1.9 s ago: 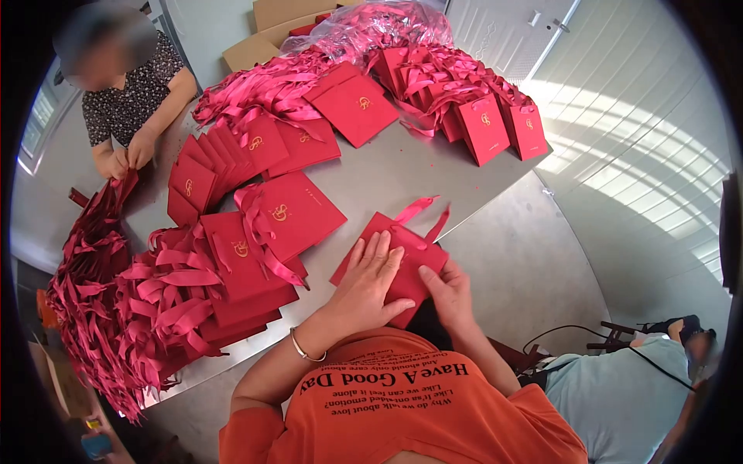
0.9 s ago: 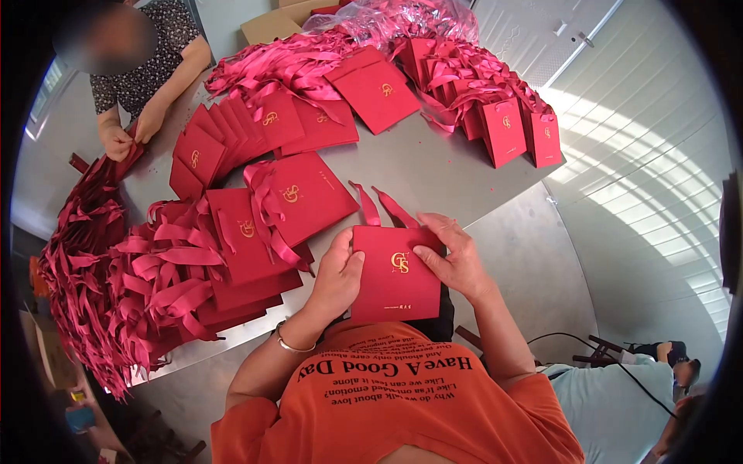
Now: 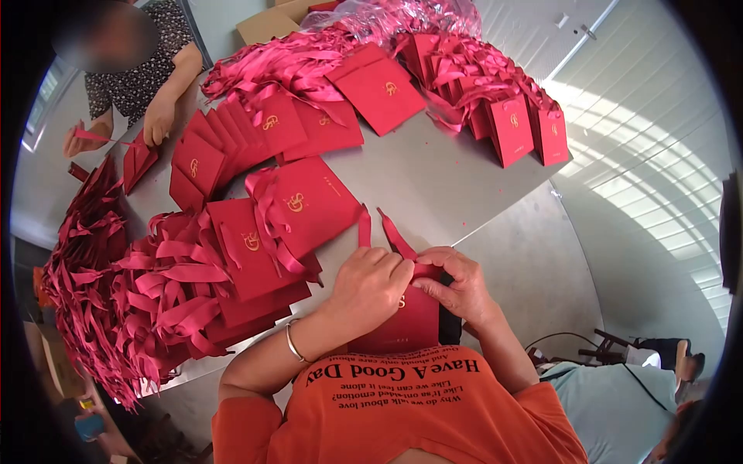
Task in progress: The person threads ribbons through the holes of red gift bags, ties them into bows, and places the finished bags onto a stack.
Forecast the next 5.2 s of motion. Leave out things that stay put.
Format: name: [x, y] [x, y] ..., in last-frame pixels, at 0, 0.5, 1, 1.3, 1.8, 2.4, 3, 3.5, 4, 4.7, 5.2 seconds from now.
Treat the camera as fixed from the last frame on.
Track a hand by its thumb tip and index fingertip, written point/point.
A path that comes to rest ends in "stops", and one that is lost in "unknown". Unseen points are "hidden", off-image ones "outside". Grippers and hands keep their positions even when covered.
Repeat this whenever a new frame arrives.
red gift bag with gold logo: [401, 307] [389, 301] [389, 297] [396, 299] [396, 299] [402, 306] [401, 302] [397, 302] [401, 306] [412, 316] [404, 319]
pink satin ribbon: hidden [324, 110] [350, 132] [460, 205] [413, 252] [419, 264] [428, 271] [417, 269] [425, 275] [435, 284] [437, 294]
left hand: [402, 277]/[404, 269] [400, 268]/[399, 262] [393, 264]/[395, 255] [390, 266]/[399, 255] [391, 269]/[403, 248] [406, 278]/[404, 261] [406, 268]/[405, 263] [400, 260]/[403, 264] [404, 260]/[407, 264] [419, 287]/[417, 274] [412, 290]/[409, 281]
right hand: [415, 285]/[422, 263] [346, 127]/[348, 119] [407, 158]/[400, 156] [541, 201]/[536, 181] [415, 259]/[414, 249] [419, 270]/[419, 257] [434, 277]/[436, 269] [429, 273]/[429, 271] [418, 278]/[421, 276] [423, 277]/[409, 272] [408, 234]/[408, 221]

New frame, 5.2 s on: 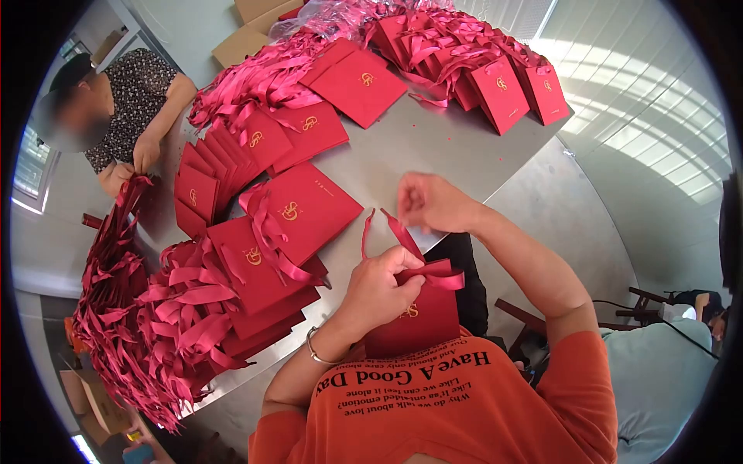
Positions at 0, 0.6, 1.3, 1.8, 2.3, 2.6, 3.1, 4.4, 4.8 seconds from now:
red gift bag with gold logo: [413, 310] [411, 308] [417, 302] [418, 303] [415, 298] [404, 298] [408, 295] [408, 299] [405, 303]
pink satin ribbon: [445, 280] [432, 271] [471, 254] [469, 239] [413, 245] [402, 241] [412, 239] stops
left hand: [417, 279]/[413, 270] [416, 273]/[411, 266] [419, 266]/[420, 255] [419, 264]/[417, 255] [403, 259]/[403, 239] [390, 257]/[394, 246] [374, 275]/[383, 262] [390, 276]/[387, 271] [388, 278]/[385, 265]
right hand: [406, 222]/[403, 209] [417, 197]/[420, 193] [515, 232]/[506, 228] [528, 218]/[530, 194] [433, 261]/[424, 249] [426, 259]/[421, 251] [436, 256]/[431, 248] [421, 264]/[416, 254] [411, 272]/[406, 270]

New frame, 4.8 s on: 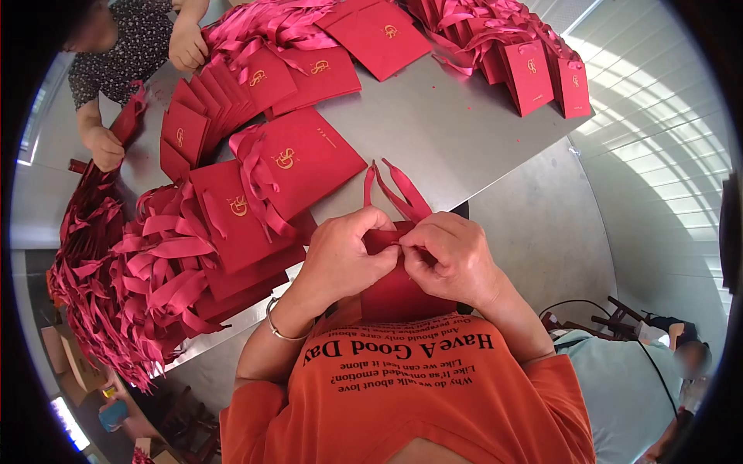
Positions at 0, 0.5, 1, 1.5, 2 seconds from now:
red gift bag with gold logo: [404, 278] [409, 282] [416, 281] [424, 275] [427, 279]
pink satin ribbon: [418, 209] [421, 206] [438, 271] [437, 282] [417, 247]
left hand: [389, 247]/[387, 233] [385, 242]/[390, 231] [384, 240]/[394, 231] [387, 248]/[392, 235] [395, 258]/[396, 247]
right hand: [415, 245]/[412, 242] [409, 251]/[412, 250] [412, 219]/[410, 213] [410, 246]/[385, 230] [402, 156]/[399, 142]

